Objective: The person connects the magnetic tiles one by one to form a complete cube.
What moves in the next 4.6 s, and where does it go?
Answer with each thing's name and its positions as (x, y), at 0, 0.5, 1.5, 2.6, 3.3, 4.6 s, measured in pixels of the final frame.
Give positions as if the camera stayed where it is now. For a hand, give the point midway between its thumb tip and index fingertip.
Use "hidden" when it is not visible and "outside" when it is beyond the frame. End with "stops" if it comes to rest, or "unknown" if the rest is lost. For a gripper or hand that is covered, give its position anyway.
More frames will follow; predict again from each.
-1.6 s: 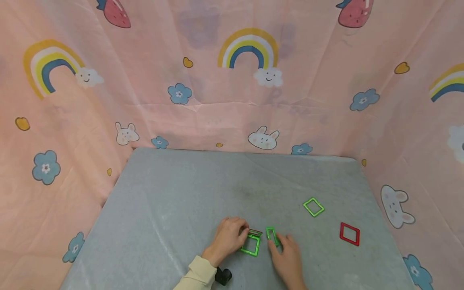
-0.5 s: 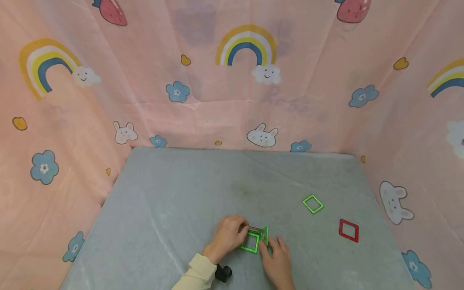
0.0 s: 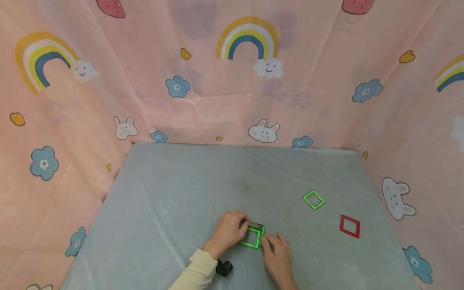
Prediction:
green square magnetic tile: (261, 236) (262, 236) (262, 236) (263, 237) (259, 226) (260, 225)
red square magnetic tile: (350, 226) (350, 226) (350, 226) (351, 226) (348, 227) (333, 226)
right hand: (269, 234) (280, 231) (359, 232) (356, 228) (354, 229) (339, 224)

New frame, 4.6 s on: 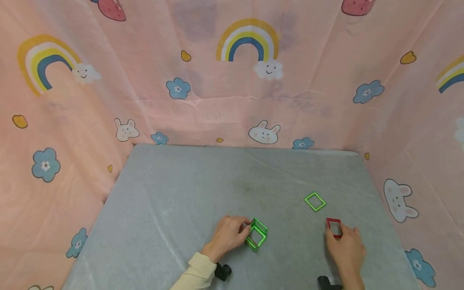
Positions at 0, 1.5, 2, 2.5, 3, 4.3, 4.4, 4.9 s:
red square magnetic tile: (334, 228) (307, 231) (298, 231) (296, 231) (295, 232) (280, 233) (279, 233) (270, 235)
right hand: (341, 226) (312, 229) (305, 228) (302, 228) (301, 229) (287, 229) (286, 229) (279, 231)

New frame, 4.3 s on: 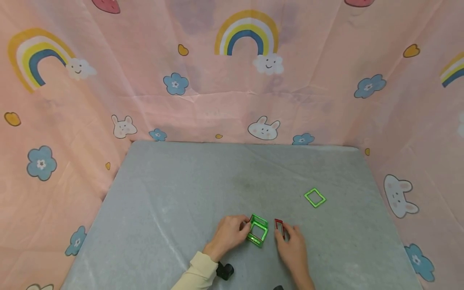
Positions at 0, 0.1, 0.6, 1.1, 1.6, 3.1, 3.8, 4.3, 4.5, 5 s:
red square magnetic tile: (280, 230) (279, 230) (270, 231) (269, 232) (269, 231) (264, 238) (265, 237) (262, 239) stops
green square magnetic tile: (315, 197) (315, 197) (315, 197) (315, 197) (315, 197) (313, 199) (312, 199) (308, 202) (304, 202) (299, 203)
left hand: (256, 222) (257, 222) (257, 224) (258, 224) (257, 224) (264, 230) (264, 227) stops
right hand: (287, 225) (286, 226) (279, 228) (278, 227) (300, 214) (321, 201) (320, 202) (316, 204) (312, 204) (307, 206)

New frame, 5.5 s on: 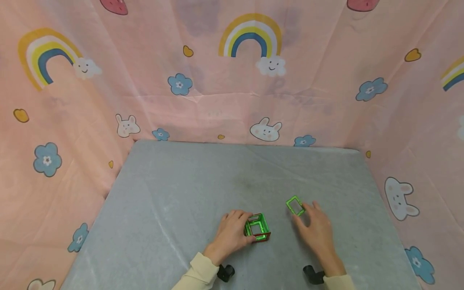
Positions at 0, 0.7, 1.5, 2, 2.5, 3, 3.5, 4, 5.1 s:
green square magnetic tile: (295, 206) (287, 208) (279, 212) (277, 213) (273, 214) (272, 216) (271, 218) (270, 218) (260, 223)
right hand: (304, 208) (296, 210) (288, 214) (286, 215) (282, 217) (281, 218) (280, 221) (280, 221) (270, 223)

